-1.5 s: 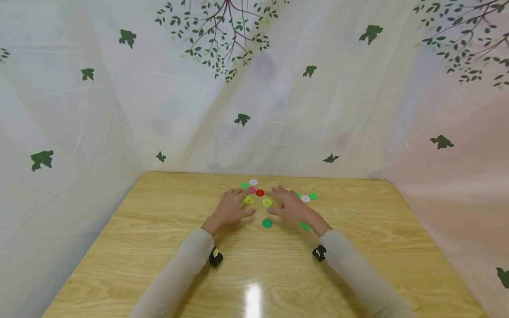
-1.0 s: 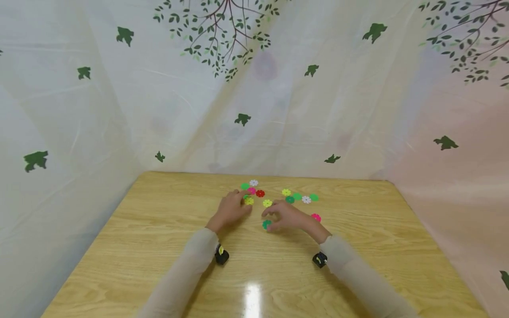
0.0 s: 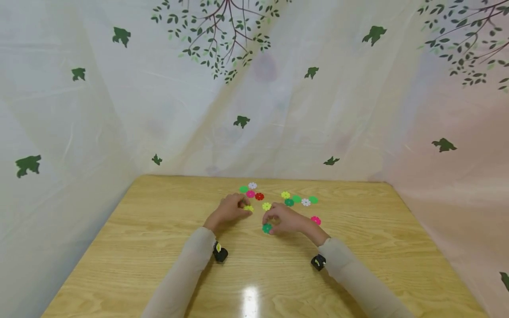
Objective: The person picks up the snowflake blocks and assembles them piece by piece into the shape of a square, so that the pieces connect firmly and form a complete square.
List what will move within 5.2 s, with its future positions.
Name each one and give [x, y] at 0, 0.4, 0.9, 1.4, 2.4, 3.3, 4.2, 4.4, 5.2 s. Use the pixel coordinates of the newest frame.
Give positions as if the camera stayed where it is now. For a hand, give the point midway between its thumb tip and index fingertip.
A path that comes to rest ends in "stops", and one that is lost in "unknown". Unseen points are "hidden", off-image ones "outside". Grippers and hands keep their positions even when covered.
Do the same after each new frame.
yellow snowflake block: [249, 208] [249, 209] [250, 208] [249, 208] [252, 200] [254, 200] [256, 202] [256, 204] [252, 198]
dark green snowflake block: [267, 228] [267, 228] [267, 227] [265, 216] [262, 197] stops
left hand: [251, 210] [252, 210] [254, 209] [252, 206] [253, 197] stops
right hand: [267, 230] [267, 229] [268, 228] [266, 214] [263, 197] [261, 199] [264, 200] [264, 200] [260, 197]

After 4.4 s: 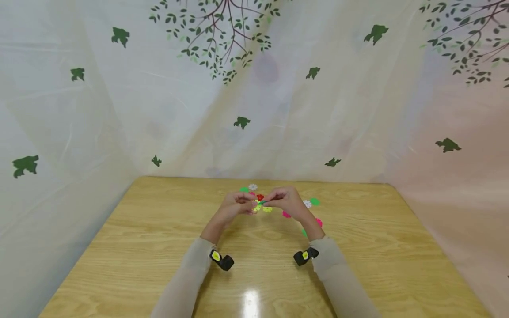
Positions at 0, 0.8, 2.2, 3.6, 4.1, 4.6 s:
yellow snowflake block: [257, 207] [253, 200] hidden hidden [245, 198] [245, 198]
dark green snowflake block: [262, 203] [260, 200] [252, 199] [253, 200] hidden hidden
pink snowflake block: [286, 214] hidden [286, 213] [262, 197] stops
right hand: [265, 203] [261, 199] [287, 215] [264, 193] stops

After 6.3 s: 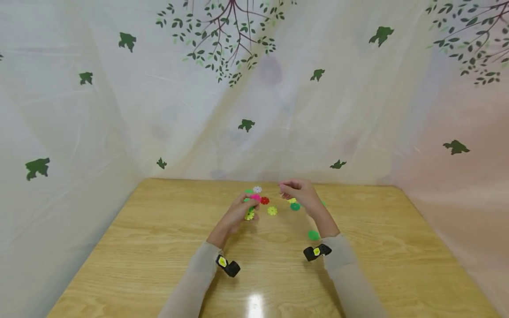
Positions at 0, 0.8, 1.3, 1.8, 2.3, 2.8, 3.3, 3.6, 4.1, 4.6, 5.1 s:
yellow snowflake block: [272, 210] [272, 210] [272, 210] [273, 211] [268, 194] [264, 192] [264, 194] [263, 194] [262, 195] stops
right hand: [280, 186] [276, 202] [273, 211] [274, 210] [268, 192] [265, 191] [265, 192] [265, 192] [264, 194] stops

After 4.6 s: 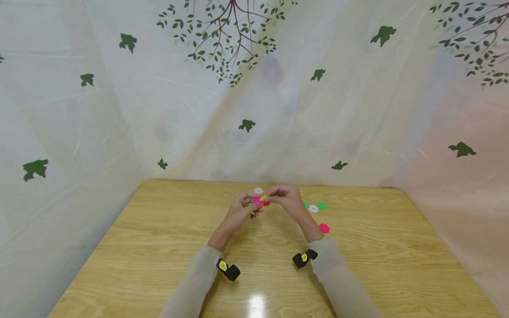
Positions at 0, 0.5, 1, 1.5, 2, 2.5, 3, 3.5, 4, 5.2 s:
right hand: [266, 196] [266, 199] [266, 199] [264, 195] [265, 192] [271, 189] [298, 196] [300, 209] [297, 209] [296, 213]

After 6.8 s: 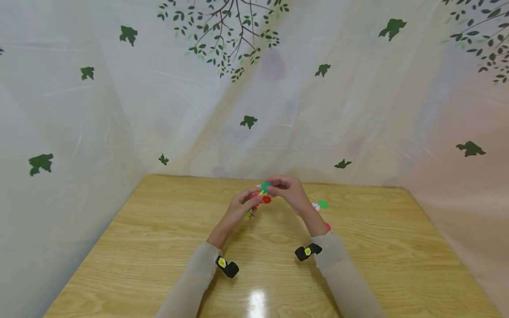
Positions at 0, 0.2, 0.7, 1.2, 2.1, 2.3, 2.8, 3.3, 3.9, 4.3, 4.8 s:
dark green snowflake block: [266, 187] [265, 188] [264, 185] [264, 188] [265, 195] [266, 196] [265, 196] [265, 192] [261, 191] [255, 190] [254, 190]
left hand: [262, 193] [261, 193] [261, 193] [262, 196] [263, 202] [263, 203] [263, 203] [263, 197] [263, 193] [255, 193] [256, 192]
right hand: [267, 185] [266, 185] [266, 184] [267, 186] [267, 192] [268, 193] [267, 192] [267, 190] [264, 189] [271, 188] [293, 195]

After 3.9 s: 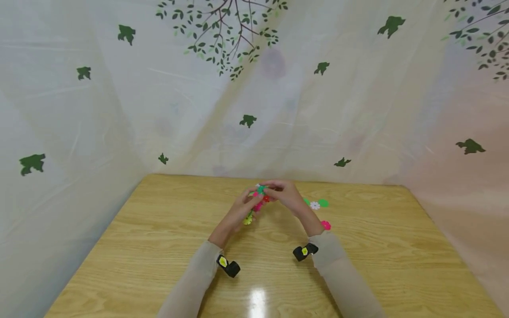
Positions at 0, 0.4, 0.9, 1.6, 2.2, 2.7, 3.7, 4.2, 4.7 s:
pink snowflake block: [258, 207] [251, 204] [249, 205] [250, 206] [248, 205] [247, 204] [250, 205] stops
dark green snowflake block: [261, 190] [254, 189] [254, 189] [254, 190] [253, 190] [250, 189] [254, 191] stops
light green snowflake block: [307, 202] [307, 202] [307, 202] [304, 202] [294, 201] [272, 191] [263, 194] stops
left hand: [263, 192] [255, 191] [256, 191] [254, 191] [252, 189] [250, 189] [252, 192] stops
right hand: [264, 187] [271, 186] [293, 194] [303, 203] [295, 198] [274, 191] [264, 194] stops

